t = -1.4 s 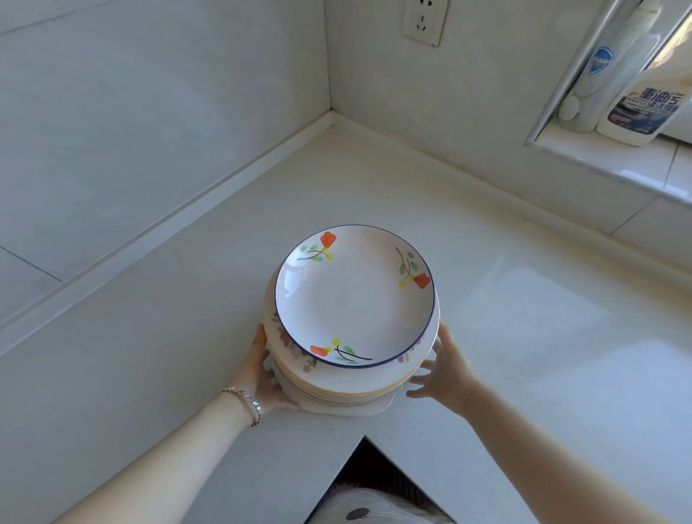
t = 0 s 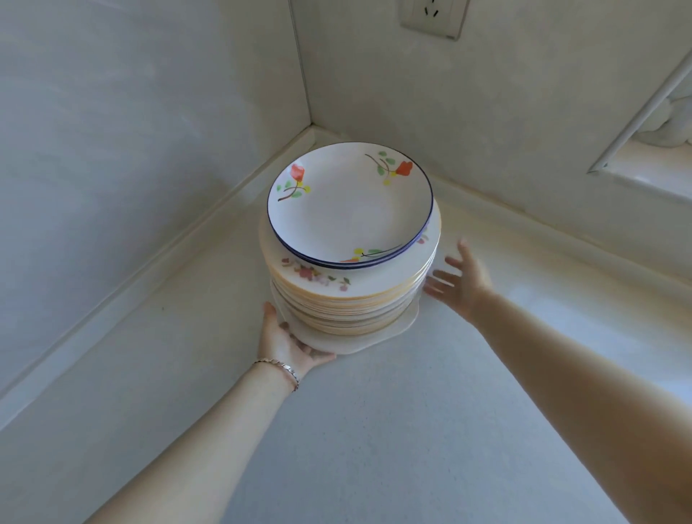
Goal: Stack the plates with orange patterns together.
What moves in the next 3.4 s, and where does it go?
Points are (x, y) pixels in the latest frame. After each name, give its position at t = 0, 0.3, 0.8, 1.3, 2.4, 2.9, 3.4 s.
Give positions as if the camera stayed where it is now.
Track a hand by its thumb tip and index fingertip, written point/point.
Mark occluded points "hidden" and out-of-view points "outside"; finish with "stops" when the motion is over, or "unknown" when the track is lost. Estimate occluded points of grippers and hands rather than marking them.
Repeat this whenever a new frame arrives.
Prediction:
stack of floral plates: (349, 248) (348, 247) (343, 226) (328, 186) (322, 163) stops
left hand: (274, 299)/(305, 308) (294, 326)/(294, 313) (306, 308)/(308, 300) (312, 264)/(311, 257) (309, 238)/(310, 235) (234, 94)/(242, 111) (257, 92)/(274, 111)
right hand: (451, 241)/(435, 260) (410, 321)/(406, 308) (406, 282)/(407, 266) (391, 224)/(393, 214) (368, 221)/(369, 223) (369, 71)/(363, 96) (368, 95)/(361, 100)

